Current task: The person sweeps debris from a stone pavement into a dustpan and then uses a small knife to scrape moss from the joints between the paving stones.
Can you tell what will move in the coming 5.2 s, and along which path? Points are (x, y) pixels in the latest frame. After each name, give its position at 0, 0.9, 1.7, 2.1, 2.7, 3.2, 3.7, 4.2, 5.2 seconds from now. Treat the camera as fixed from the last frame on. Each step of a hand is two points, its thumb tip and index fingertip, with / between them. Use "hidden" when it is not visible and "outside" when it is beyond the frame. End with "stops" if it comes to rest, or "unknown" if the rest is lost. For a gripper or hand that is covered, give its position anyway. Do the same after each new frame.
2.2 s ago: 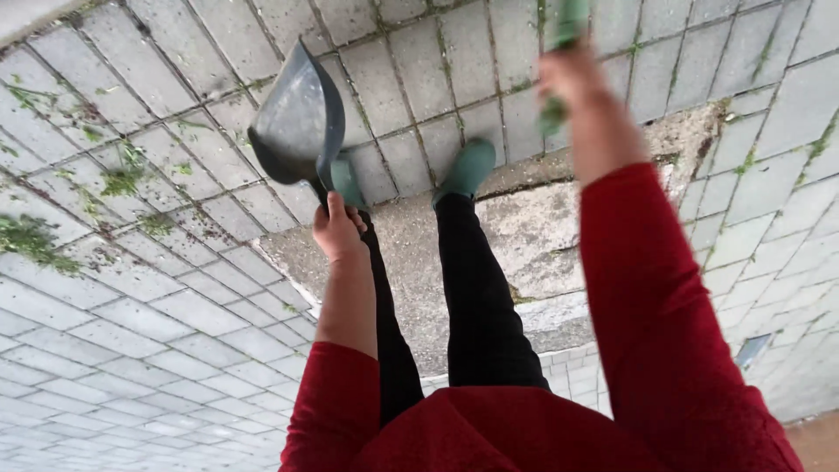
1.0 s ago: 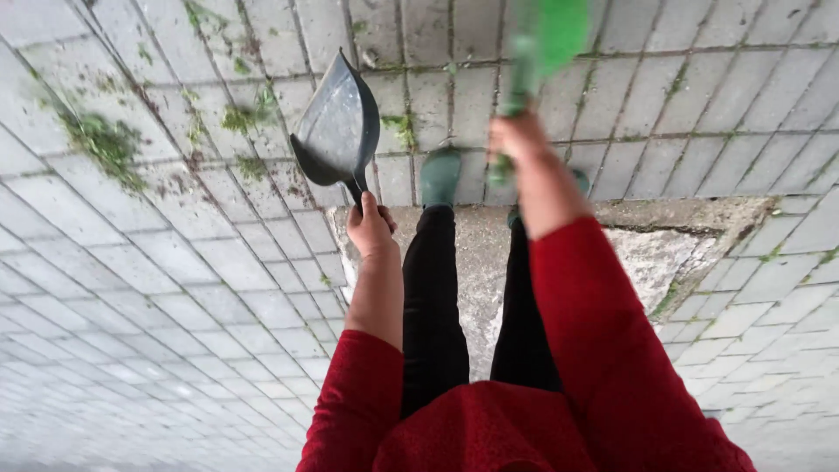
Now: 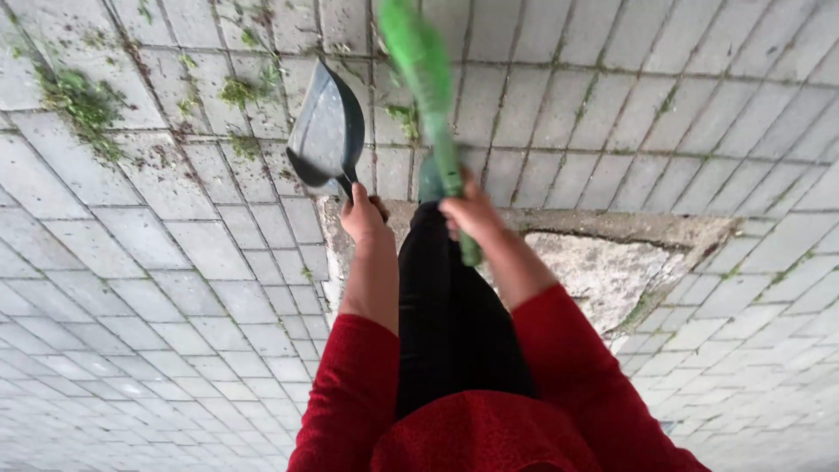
dark grey dustpan: (328, 134) (328, 175) (216, 209) (194, 215) (188, 217) (162, 224) (155, 226) (181, 206) (146, 228)
green hand broom: (427, 87) (563, 128) (409, 147) (285, 165) (294, 165) (269, 156) (227, 157) (261, 140) (175, 190)
pile of green weeds and moss debris: (151, 102) (151, 102) hidden hidden hidden hidden hidden hidden (151, 160)
left hand: (355, 186)/(365, 196) (358, 227)/(374, 238) (256, 253)/(271, 262) (235, 261)/(244, 270) (227, 258)/(236, 265) (205, 260)/(215, 269) (199, 259)/(209, 266) (218, 244)/(230, 250) (194, 264)/(206, 270)
right hand: (444, 204)/(456, 163) (533, 230)/(545, 213) (396, 224)/(407, 219) (297, 225)/(310, 190) (283, 167)/(284, 162) (257, 135)/(255, 150) (217, 157)/(218, 147) (272, 204)/(284, 181) (202, 249)/(210, 251)

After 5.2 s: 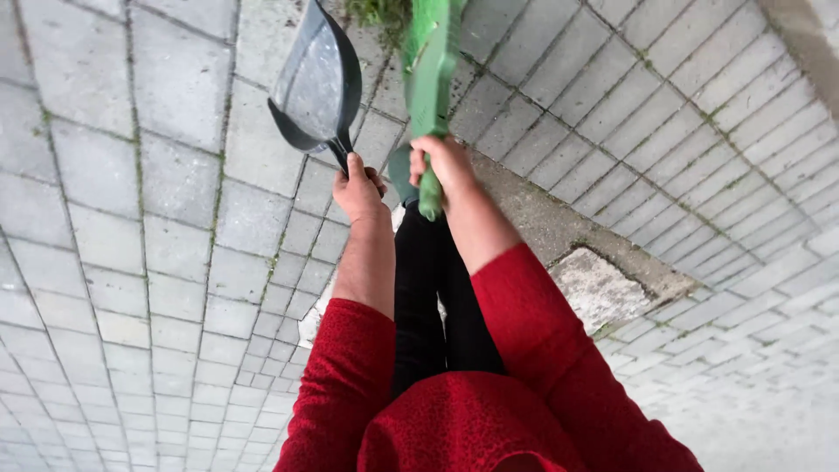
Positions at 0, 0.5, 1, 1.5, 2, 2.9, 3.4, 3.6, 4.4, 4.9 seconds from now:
dark grey dustpan: (317, 89) (298, 126) (270, 93) (202, 38) (159, 41) (115, 44) (28, 7) outside (88, 5) outside
green hand broom: (433, 66) (493, 143) (427, 130) (369, 75) (345, 32) (317, 72) (173, 76) (167, 59) outside outside
pile of green weeds and moss debris: (378, 13) (385, 9) (385, 9) outside outside outside stops
left hand: (351, 159)/(360, 171) (343, 188)/(356, 200) (298, 170)/(304, 184) (240, 134)/(250, 148) (204, 132)/(215, 148) (171, 132)/(184, 146) (112, 105)/(129, 120) (80, 94)/(104, 113) (135, 100)/(142, 117) (176, 51)/(163, 48)
right hand: (412, 147)/(416, 153) (480, 211)/(481, 222) (408, 174)/(417, 188) (352, 123)/(365, 140) (321, 77)/(327, 90) (288, 100)/(297, 115) (189, 157)/(199, 159) (206, 96)/(219, 100) outside outside

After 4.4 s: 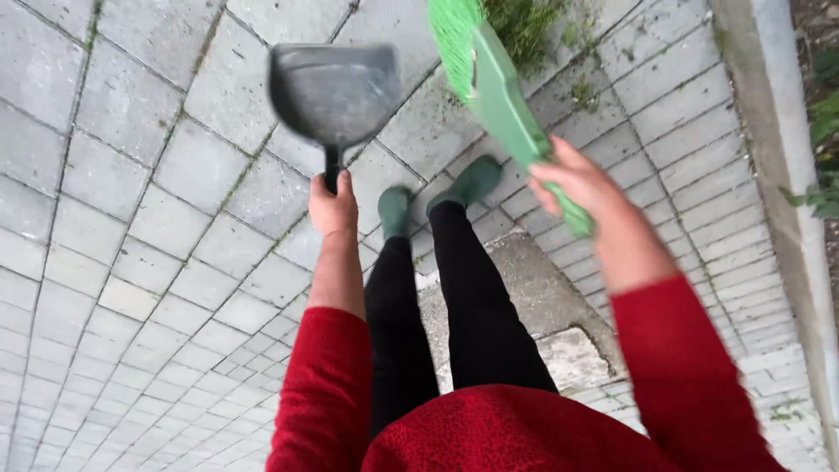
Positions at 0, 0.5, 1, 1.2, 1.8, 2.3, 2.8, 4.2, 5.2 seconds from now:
dark grey dustpan: (334, 94) (404, 84) (413, 78) (413, 77) (412, 77) (401, 77) (396, 66) (380, 80) (362, 88)
green hand broom: (498, 92) (583, 144) (614, 139) (574, 136) (518, 123) (499, 139) (504, 118) (478, 128) (501, 111)
pile of green weeds and moss debris: (522, 29) (522, 29) (522, 29) (522, 29) (522, 29) (488, 77) (446, 35) (383, 74) (361, 81)
left hand: (343, 172)/(335, 180) (353, 118)/(340, 109) (355, 71)/(353, 52) (353, 69)/(349, 52) (354, 67)/(351, 50) (342, 61)/(338, 40) (336, 60)/(330, 42) (323, 72)/(320, 55) (305, 95)/(301, 79)
right hand: (528, 172)/(530, 134) (571, 91)/(574, 103) (591, 150)/(623, 127) (555, 161)/(590, 131) (504, 176)/(539, 146) (459, 180)/(467, 187) (480, 163)/(510, 153) (456, 171)/(451, 176) (492, 130)/(485, 143)

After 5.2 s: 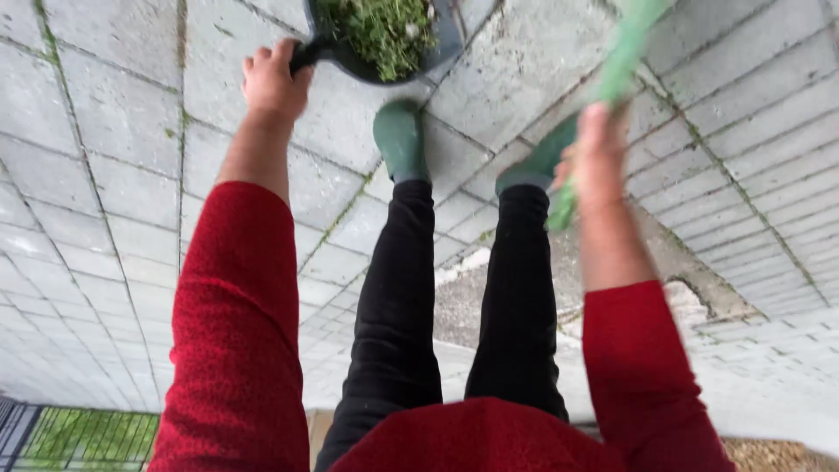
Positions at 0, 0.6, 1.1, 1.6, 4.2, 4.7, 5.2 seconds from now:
dark grey dustpan: (383, 37) (380, 34) (372, 33) (360, 32) outside hidden hidden
green hand broom: (624, 59) (658, 31) (593, 55) (453, 42) hidden hidden hidden
pile of green weeds and moss debris: (380, 31) (378, 26) (370, 25) (358, 24) outside hidden hidden
left hand: (306, 66)/(296, 43) (309, 77)/(300, 51) (304, 80)/(297, 56) (295, 84)/(291, 62) outside unknown
right hand: (609, 102)/(588, 112) outside (565, 157)/(588, 131) (455, 140)/(474, 103) unknown

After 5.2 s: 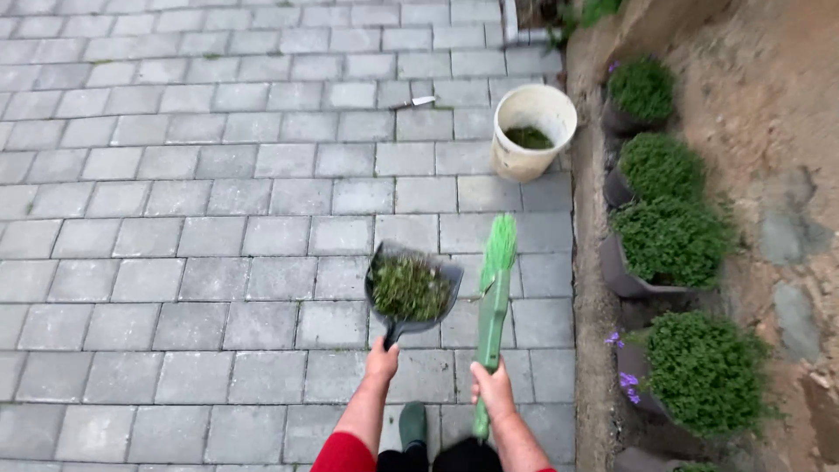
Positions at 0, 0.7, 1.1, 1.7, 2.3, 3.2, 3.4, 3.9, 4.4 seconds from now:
dark grey dustpan: (410, 290) (484, 165) (531, 113) (521, 117) (513, 129) (469, 112) (438, 109) (412, 97) (396, 44)
green hand broom: (494, 302) (551, 181) (571, 144) (561, 136) (544, 103) (447, 109) (416, 107) (390, 96) (377, 43)
white plastic bucket: (531, 131) (531, 131) (531, 131) (531, 131) (531, 131) (536, 153) (540, 157) (539, 128) (512, 105)
pile of green weeds and moss debris: (409, 288) (481, 166) (529, 119) (539, 107) (539, 107) (523, 149) (525, 158) (531, 137) (505, 117)
left hand: (396, 344)/(390, 341) (471, 202)/(462, 202) (513, 135)/(508, 136) (511, 126)/(510, 134) (524, 144)/(514, 151) (461, 117)/(457, 128) (433, 116)/(428, 126) (407, 104)/(409, 113) (395, 50)/(395, 61)
right hand: (473, 366)/(483, 362) (539, 223)/(546, 224) (549, 178)/(556, 180) (547, 158)/(550, 162) (558, 122)/(563, 131) (525, 175)/(513, 192) (526, 186)/(521, 195) (548, 144)/(547, 148) (524, 116)/(526, 124)

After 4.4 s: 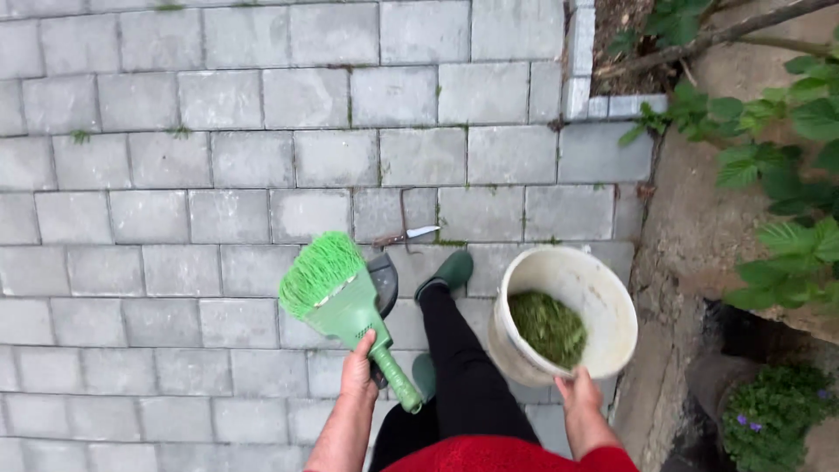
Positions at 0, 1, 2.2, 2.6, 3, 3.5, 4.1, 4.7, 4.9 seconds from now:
dark grey dustpan: (375, 288) (426, 77) (398, 128) (392, 130) (411, 85) (404, 80) stops
green hand broom: (341, 299) (390, 62) (365, 116) (364, 115) (381, 75) stops
white plastic bucket: (561, 315) (528, 42) hidden hidden hidden hidden (518, 57) stops
small wooden-handled knife: (406, 236) (406, 236) (406, 236) (406, 236) (359, 232) (437, 235) (482, 253) (499, 305) (486, 292)
pile of green weeds and moss debris: (547, 328) (518, 32) hidden hidden hidden hidden (533, 63) hidden hidden
left hand: (373, 331)/(374, 340) (403, 117)/(396, 130) (371, 151)/(371, 164) (357, 143)/(357, 155) (384, 108)/(388, 121) (384, 111)/(384, 138) (443, 200)/(439, 187) (440, 199)/(455, 166) (437, 200)/(451, 165)
right hand: (576, 366)/(578, 368) (533, 95)/(544, 108) (418, 267)/(414, 273) (360, 243)/(347, 244) (361, 241)/(351, 243) (430, 233)/(423, 231) (454, 254)/(470, 252) (484, 302)/(492, 310) (517, 267)/(530, 272)

